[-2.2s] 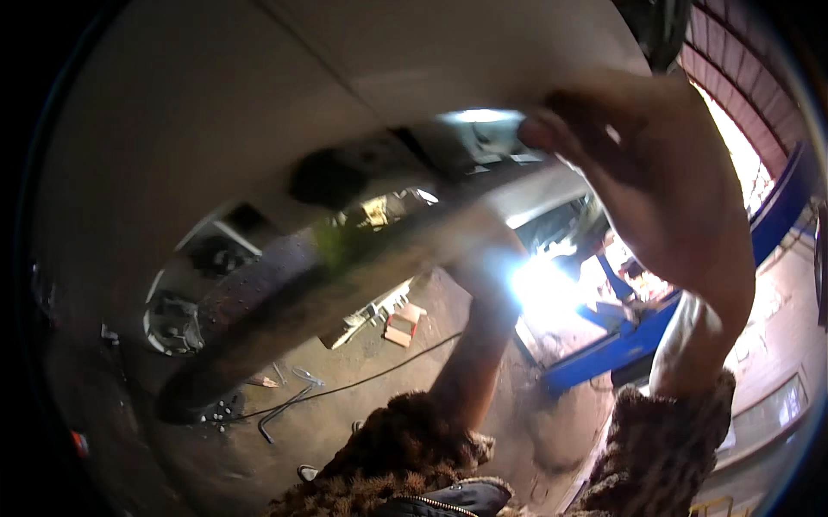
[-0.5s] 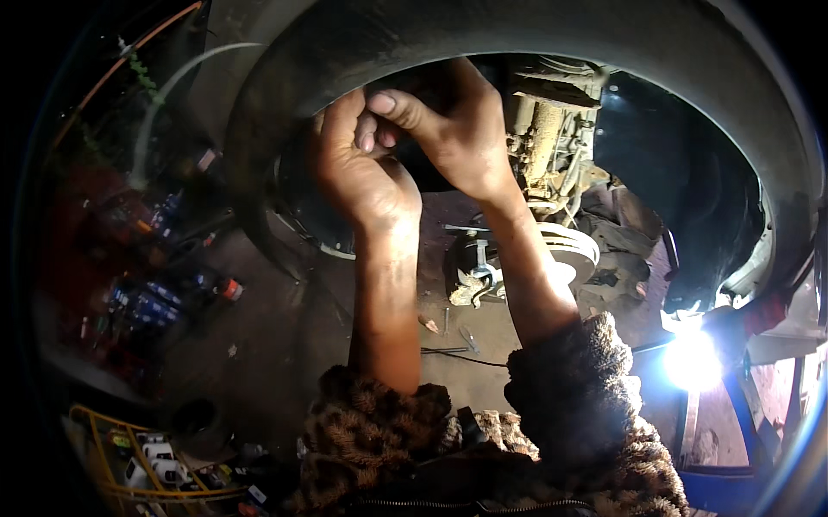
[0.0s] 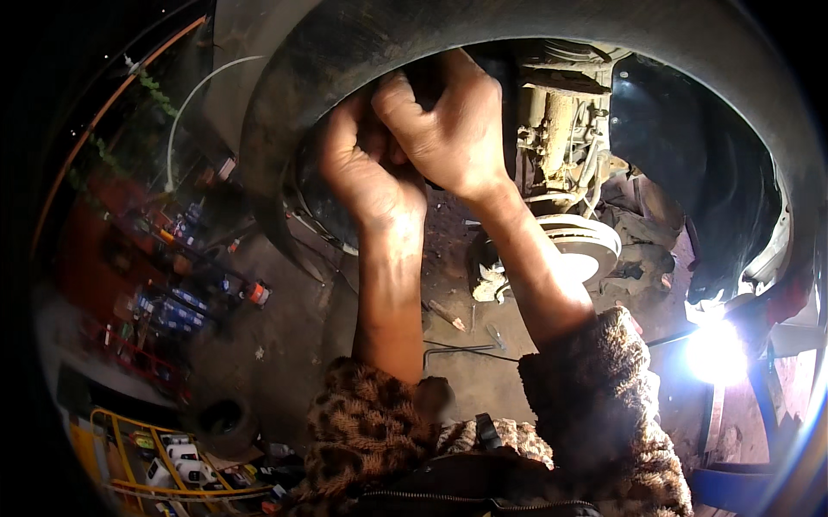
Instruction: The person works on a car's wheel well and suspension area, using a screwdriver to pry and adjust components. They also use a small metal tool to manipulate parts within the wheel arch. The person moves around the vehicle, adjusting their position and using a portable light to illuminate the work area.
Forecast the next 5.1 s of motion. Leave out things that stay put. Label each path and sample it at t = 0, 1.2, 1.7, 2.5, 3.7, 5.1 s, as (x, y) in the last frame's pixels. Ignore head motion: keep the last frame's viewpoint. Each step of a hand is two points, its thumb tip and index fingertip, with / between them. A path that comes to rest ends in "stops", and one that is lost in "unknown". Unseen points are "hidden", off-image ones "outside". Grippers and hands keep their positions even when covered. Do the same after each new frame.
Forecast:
white zip tie: (190, 93) (217, 75) (223, 101) (206, 99) (201, 95) (211, 98)
left hand: (350, 89)/(375, 96) (381, 87)/(388, 101) (382, 95)/(393, 100) (367, 93)/(366, 128) (356, 86)/(374, 119) (383, 93)/(400, 104)
right hand: (384, 87)/(407, 69) (416, 75)/(424, 87) (408, 79)/(416, 88) (421, 72)/(412, 93) (387, 75)/(403, 90) (417, 80)/(423, 88)

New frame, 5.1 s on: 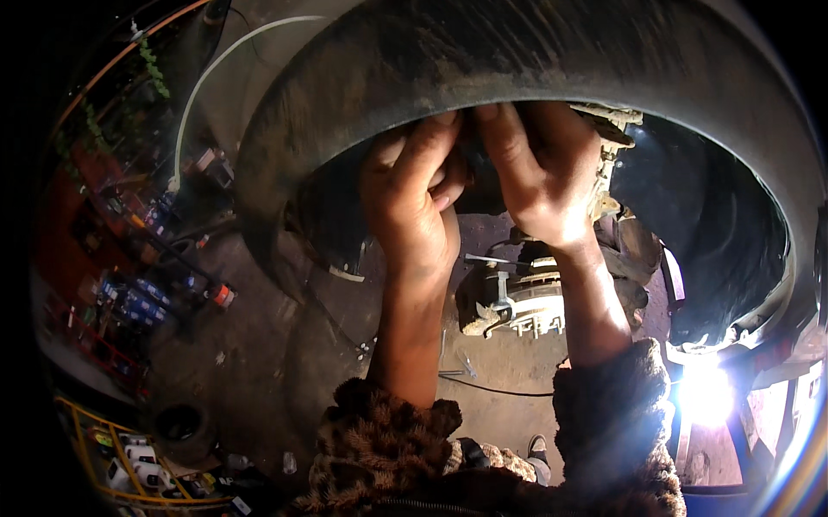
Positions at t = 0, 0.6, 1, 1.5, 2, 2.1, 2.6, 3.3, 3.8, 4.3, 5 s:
white zip tie: (213, 63) (208, 56) (227, 55) (277, 28) (266, 38) (300, 22) (432, 112) (379, 101) (357, 101) (447, 138) (443, 131)
left hand: (440, 106)/(459, 125) (410, 91)/(440, 81) (406, 101)/(435, 87) (413, 111)/(434, 130) (188, 111)/(177, 61) (234, 49)/(254, 21) (236, 36)/(257, 38) (197, 7)/(248, 68) (192, 27)/(239, 58) (209, 38)/(253, 42) (380, 128)/(408, 118)
right hand: (486, 101)/(483, 111) (446, 125)/(454, 116) (446, 118)/(451, 120) (461, 169)/(460, 164) (469, 150)/(467, 122) (430, 159)/(428, 119) (347, 172)/(327, 109) (311, 157)/(333, 80) (327, 150)/(328, 129) (397, 147)/(416, 120) (441, 134)/(449, 130)

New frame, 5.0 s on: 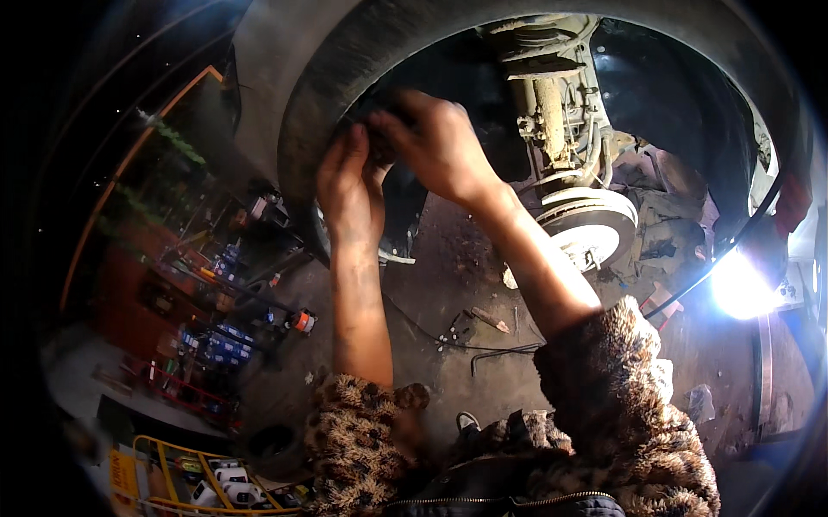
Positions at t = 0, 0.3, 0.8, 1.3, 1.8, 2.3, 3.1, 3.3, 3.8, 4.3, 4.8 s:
white zip tie: (392, 116) (390, 115) (377, 112) (377, 115) (377, 117) (367, 108) (383, 88) (384, 87) (384, 88) (379, 89) (371, 101)
left hand: (351, 129)/(370, 117) (349, 116)/(367, 109) (349, 111)/(365, 104) (354, 111)/(369, 99) (340, 119)/(359, 119) (330, 131)/(343, 122) (333, 130)/(351, 124) (331, 131)/(352, 123) (334, 131)/(354, 123) (333, 133)/(354, 125) (340, 149)/(347, 166)
right hand: (386, 119)/(396, 114) (408, 123)/(405, 113) (400, 136)/(410, 132) (367, 152)/(365, 142) (399, 146)/(396, 138) (383, 140)/(382, 153) (388, 104)/(379, 111) (391, 104)/(380, 110) (392, 103)/(382, 111) (385, 108)/(373, 114) (367, 124)/(359, 138)

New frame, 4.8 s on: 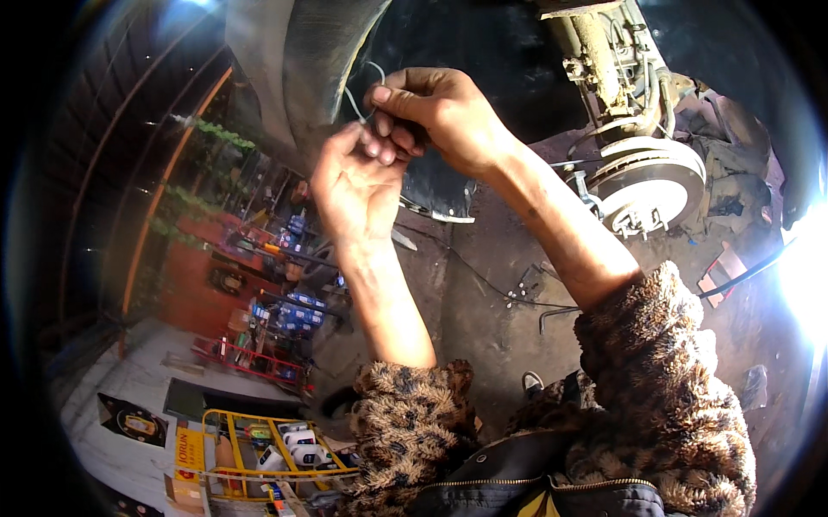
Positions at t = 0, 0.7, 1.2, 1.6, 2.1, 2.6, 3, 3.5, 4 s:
white zip tie: (378, 70) (378, 95) (365, 70) (354, 72) (362, 73) (365, 68) (365, 61) hidden hidden
left hand: (355, 126)/(367, 142) (387, 128)/(398, 141) (423, 147)/(438, 153) (359, 78)/(381, 62) (357, 69)/(383, 55) (350, 80)/(383, 47) (372, 60)/(388, 31) (403, 68)/(411, 37) (374, 87)/(378, 57)
right hand: (379, 95)/(376, 110) (394, 109)/(393, 118) (378, 77)/(383, 89) (377, 79)/(385, 72) (388, 78)/(392, 77) (392, 76)/(396, 74) (398, 68)/(396, 62) (439, 101)/(427, 65) (397, 90)/(399, 70)

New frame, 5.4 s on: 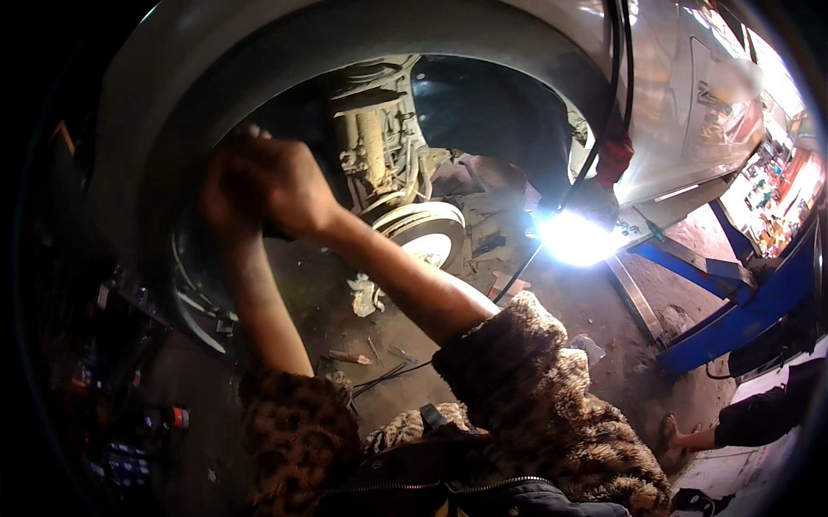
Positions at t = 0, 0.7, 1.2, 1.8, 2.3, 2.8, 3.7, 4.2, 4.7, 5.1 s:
white zip tie: hidden (286, 172) hidden hidden hidden (217, 213) (226, 179) (205, 152) (202, 164) (207, 159)
small metal blade: hidden hidden hidden hidden hidden hidden hidden (446, 380) (244, 176) (208, 137)
left hand: (216, 154)/(238, 130) (215, 158)/(227, 152) (202, 163)/(215, 139) (176, 165)/(186, 139) (172, 188)/(173, 160) (175, 172)/(192, 146) (201, 148)/(225, 151) (197, 160)/(217, 155) (202, 173)/(219, 173) (204, 158)/(221, 172)
right hand: (243, 169)/(232, 158) (343, 242)/(338, 236) (240, 183)/(255, 166) (189, 175)/(200, 167) (180, 170)/(190, 165) (425, 371)/(419, 363) unknown

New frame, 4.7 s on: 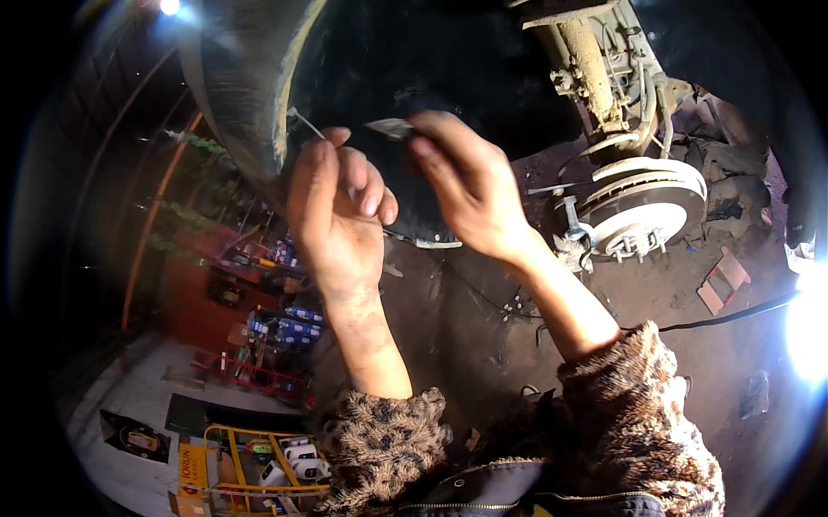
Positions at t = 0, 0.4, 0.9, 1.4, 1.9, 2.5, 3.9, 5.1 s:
white zip tie: (318, 133) (321, 128) (322, 127) (420, 215) (468, 261) hidden hidden hidden
small metal blade: (393, 128) (323, 97) (320, 87) (327, 99) (446, 134) (539, 257) (659, 479) hidden
left hand: (317, 145)/(350, 134) (312, 131)/(350, 135) (316, 136)/(350, 137) (329, 127)/(353, 136) (457, 238)/(465, 250) (500, 430)/(500, 435) (544, 418)/(541, 418) (606, 478)/(598, 478)
right hand: (423, 147)/(418, 132) (363, 96)/(344, 83) (360, 108)/(327, 92) (354, 119)/(329, 94) (469, 147)/(459, 134) (546, 268)/(544, 262) (654, 478)/(659, 469) (746, 404)/(747, 397)

